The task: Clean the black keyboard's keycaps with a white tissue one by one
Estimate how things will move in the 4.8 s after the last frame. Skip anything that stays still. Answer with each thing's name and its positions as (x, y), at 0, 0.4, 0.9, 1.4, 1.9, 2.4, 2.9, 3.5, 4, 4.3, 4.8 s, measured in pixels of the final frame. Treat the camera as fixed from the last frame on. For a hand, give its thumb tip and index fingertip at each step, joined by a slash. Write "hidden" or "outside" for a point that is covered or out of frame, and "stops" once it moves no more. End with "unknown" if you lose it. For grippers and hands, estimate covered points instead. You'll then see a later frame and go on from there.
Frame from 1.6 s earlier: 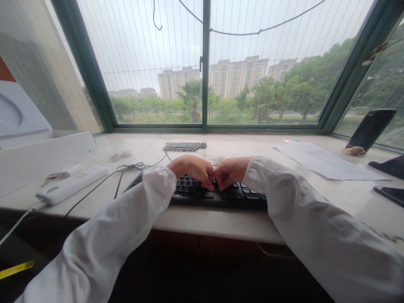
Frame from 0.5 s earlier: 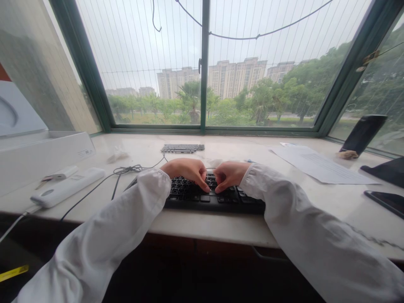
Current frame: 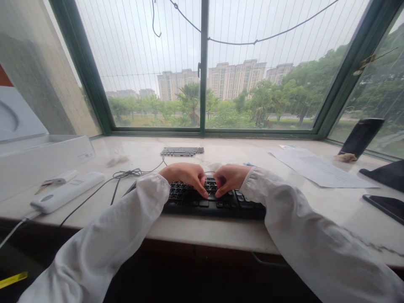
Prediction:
white tissue: (215, 167) (215, 167) (215, 167) (215, 167) (215, 167) (215, 167) (215, 167) (215, 167) (210, 147) (209, 151) (210, 150)
black keycap: hidden hidden hidden hidden hidden (199, 151) (197, 148) (198, 153) (203, 151) (205, 153) (209, 157)
left hand: (209, 198)/(198, 188) (209, 198)/(198, 187) (209, 198)/(198, 188) (198, 168)/(188, 166) (185, 160)/(180, 157) (184, 158)/(181, 157) (193, 154)/(187, 151) (198, 159)/(200, 149) (205, 156)/(203, 145) (211, 156)/(209, 147) (212, 159)/(209, 149)
right hand: (216, 198)/(221, 189) (215, 198)/(221, 188) (215, 199)/(220, 189) (218, 170)/(226, 168) (210, 158)/(214, 159) (203, 152)/(203, 152) (198, 148)/(200, 150) (213, 158)/(215, 157) (214, 149)/(217, 151) (209, 155)/(215, 155) (208, 152)/(208, 149)

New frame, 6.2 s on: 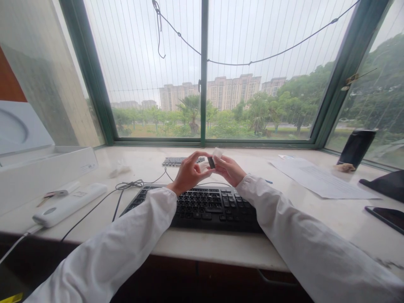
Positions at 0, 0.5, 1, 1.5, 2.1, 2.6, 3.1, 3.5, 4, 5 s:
white tissue: (217, 154) (220, 154) (217, 155) (216, 159) (216, 157) (214, 158) (214, 175) stops
black keycap: (211, 162) (211, 162) (212, 164) (211, 167) (210, 162) (208, 162) (209, 167) (210, 170) (214, 195) (214, 202)
left hand: (214, 170)/(210, 158) (212, 169)/(213, 156) (212, 170)/(213, 158) (212, 172)/(212, 162) (211, 167)/(209, 156) (210, 168)/(208, 157) (212, 174)/(211, 164) (214, 175)/(212, 168) (214, 195)/(211, 196) (216, 202)/(212, 201)
right hand: (214, 157)/(210, 158) (216, 157)/(213, 156) (213, 159)/(213, 157) (212, 162)/(213, 159) (214, 162)/(212, 157) (213, 162)/(214, 157) (221, 169)/(225, 161) (212, 173)/(213, 174) (218, 199)/(218, 198) (215, 205)/(222, 201)

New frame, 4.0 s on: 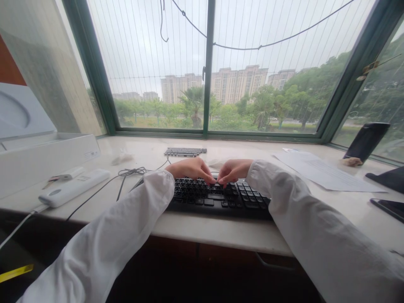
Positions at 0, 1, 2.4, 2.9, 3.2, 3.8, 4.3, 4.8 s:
black keycap: (217, 183) (216, 190) stops
left hand: (216, 182)/(213, 183) (219, 189)/(214, 189) (220, 194)/(208, 183) (217, 194)/(209, 187) (217, 194)/(210, 188) (216, 192)/(203, 180) stops
right hand: (221, 186)/(220, 186) (217, 192)/(224, 190) (218, 196)/(224, 189) (218, 196)/(224, 189) (219, 197)/(223, 191) (217, 192)/(222, 187) stops

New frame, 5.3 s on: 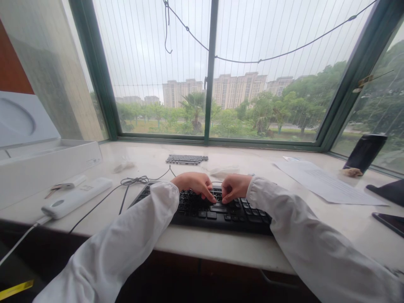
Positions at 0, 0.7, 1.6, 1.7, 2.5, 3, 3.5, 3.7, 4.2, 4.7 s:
white tissue: (219, 172) (219, 172) (219, 172) (219, 172) (219, 172) (219, 172) (219, 172) (219, 172) (220, 169) (211, 165)
left hand: (219, 204)/(204, 189) (218, 205)/(204, 188) (192, 170)/(192, 168) (192, 169)/(192, 167) (194, 169)/(193, 167) (195, 168)/(194, 167) (207, 170)/(206, 159) (208, 171)/(207, 165) (205, 170)/(206, 162) (213, 165)/(211, 161)
right hand: (221, 205)/(225, 199) (223, 203)/(225, 198) (214, 161)/(215, 161) (211, 159)/(212, 159) (209, 159)/(210, 160) (209, 156)/(210, 159) (207, 166)/(211, 169) (206, 166)/(209, 170) (218, 168)/(219, 168) (213, 162)/(212, 162)

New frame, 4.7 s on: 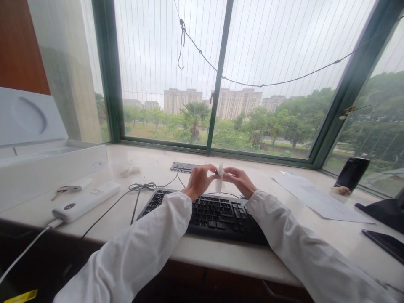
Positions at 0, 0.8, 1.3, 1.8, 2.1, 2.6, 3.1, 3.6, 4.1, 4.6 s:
white tissue: (220, 176) (229, 180) (232, 184) (237, 182) (239, 178) (241, 175) (243, 176) (246, 180) (252, 204) (252, 204)
black keycap: (217, 173) (224, 176) (225, 176) (226, 176) (228, 175) (226, 175) (226, 176) (225, 178) (224, 180) (226, 182)
left hand: (221, 176)/(219, 172) (227, 178)/(224, 168) (227, 180)/(224, 167) (227, 180)/(226, 167) (229, 180)/(229, 172) (229, 179)/(225, 172) (227, 180)/(226, 173) (225, 180)/(227, 175) (229, 185)/(226, 179) (229, 188)/(226, 180)
right hand: (223, 173)/(221, 173) (227, 175)/(223, 175) (228, 179)/(223, 173) (224, 172)/(224, 175) (229, 168)/(227, 169) (227, 172)/(226, 169) (226, 173)/(227, 170) (238, 173)/(238, 172) (227, 180)/(224, 178) (228, 182)/(224, 181)

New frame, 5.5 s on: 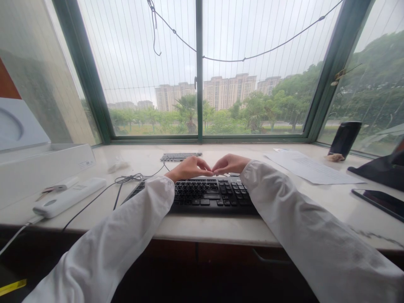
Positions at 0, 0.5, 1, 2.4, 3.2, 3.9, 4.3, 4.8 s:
black keycap: (213, 173) (214, 186) (213, 187) (212, 186) (212, 186) (211, 186) (212, 187) (212, 184)
left hand: (214, 175)/(211, 174) (214, 185)/(213, 185) (214, 188)/(212, 186) (216, 188)/(210, 188) (217, 188)/(207, 187) (215, 189)/(207, 187) (216, 190)/(207, 186) (213, 178)/(207, 180)
right hand: (215, 174)/(212, 174) (216, 187)/(214, 184) (216, 191)/(214, 186) (213, 188)/(217, 187) (213, 188)/(216, 186) (213, 189)/(217, 186) (214, 189)/(220, 188) (217, 175)/(219, 175)

